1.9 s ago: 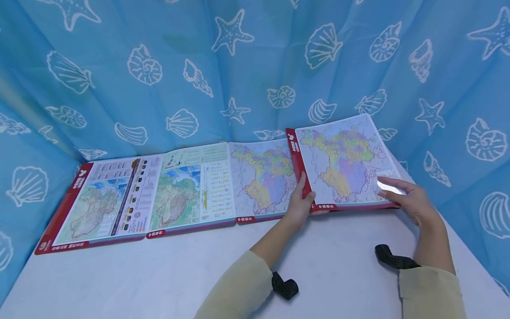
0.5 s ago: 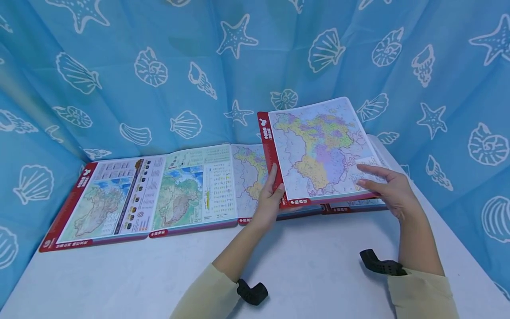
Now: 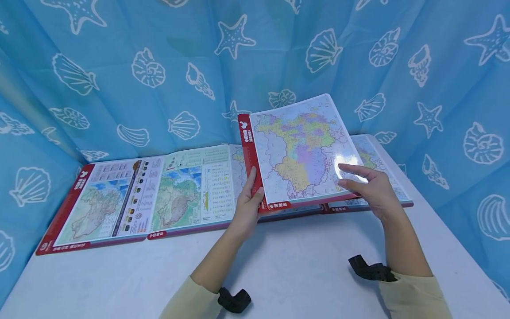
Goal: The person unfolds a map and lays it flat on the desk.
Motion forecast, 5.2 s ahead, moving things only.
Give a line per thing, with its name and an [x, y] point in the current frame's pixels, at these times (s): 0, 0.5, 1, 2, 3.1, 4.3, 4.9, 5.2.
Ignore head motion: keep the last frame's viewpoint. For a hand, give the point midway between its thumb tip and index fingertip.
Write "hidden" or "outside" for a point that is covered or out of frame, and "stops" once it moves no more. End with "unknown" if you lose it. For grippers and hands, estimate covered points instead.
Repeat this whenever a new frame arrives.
red-edged folding map of China: [300, 154] [284, 159] [278, 161] [272, 162] [263, 165] [254, 169] [249, 169] [246, 169]
left hand: [263, 176] [247, 178] [237, 184] [222, 187] [194, 192] [159, 198] [138, 202] [135, 203]
right hand: [340, 171] [322, 174] [319, 175] [326, 171] [333, 167] [343, 165] stops

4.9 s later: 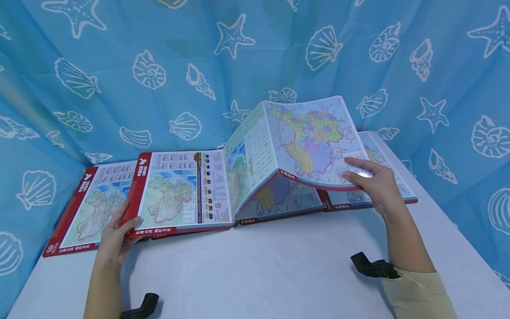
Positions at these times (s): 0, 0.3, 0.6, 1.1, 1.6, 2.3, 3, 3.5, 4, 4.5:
red-edged folding map of China: [250, 168] [247, 169] [243, 170] [232, 173] [224, 175] [214, 180] [199, 190] stops
left hand: [141, 203] [138, 204] [129, 206] [108, 210] [97, 215] [88, 221] [70, 230] [76, 231] unknown
right hand: [345, 164] [343, 166] [340, 167] [334, 170] [325, 173] [316, 180] [306, 189] [302, 191] [304, 190] [309, 186]

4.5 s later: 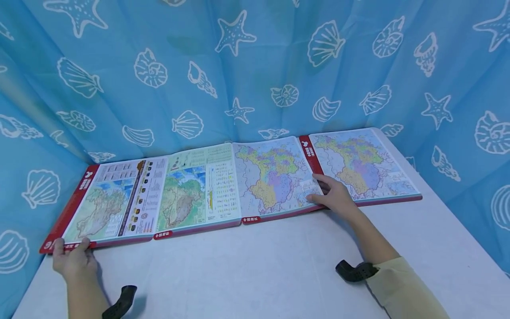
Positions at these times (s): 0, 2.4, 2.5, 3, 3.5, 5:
left hand: [83, 231] [83, 229] [83, 229] [76, 234] [74, 226] [165, 190]
right hand: [311, 184] [386, 179] stops

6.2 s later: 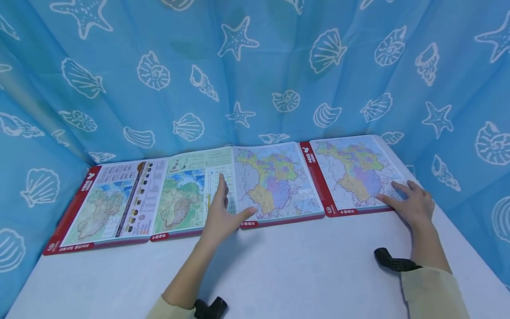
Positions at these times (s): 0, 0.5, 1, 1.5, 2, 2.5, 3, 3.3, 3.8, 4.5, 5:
left hand: [243, 189] [274, 188] [297, 190] [315, 194] [329, 196] [336, 198] [339, 198] [337, 195] stops

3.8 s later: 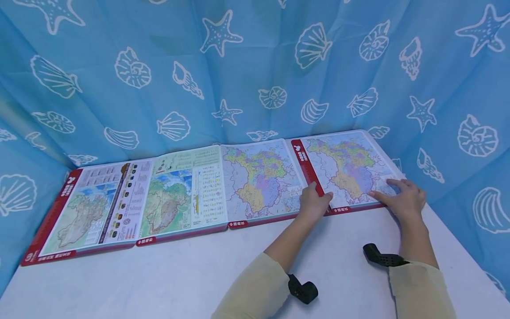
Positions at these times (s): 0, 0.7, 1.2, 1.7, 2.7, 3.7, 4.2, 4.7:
red-edged folding map of China: [351, 170] [351, 170] [349, 171] [353, 171] [353, 172] [353, 169] [350, 171] [343, 178]
left hand: [328, 188] [324, 186] [326, 188] [327, 189] [324, 185] [323, 183] [321, 180] [313, 180]

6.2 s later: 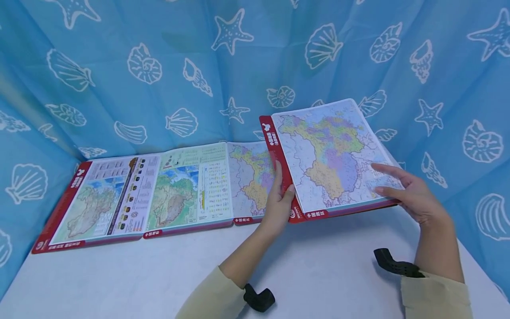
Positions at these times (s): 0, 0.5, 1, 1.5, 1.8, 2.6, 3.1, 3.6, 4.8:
red-edged folding map of China: [328, 159] [305, 155] [285, 161] [267, 171] [264, 172] [264, 171] stops
left hand: [289, 171] [265, 170] [246, 174] [231, 180] [228, 182] [226, 183] [224, 183] [220, 182] [204, 181]
right hand: [371, 173] [350, 170] [328, 176] [308, 183] [303, 186] [302, 185] [306, 182] [311, 179] [322, 172]

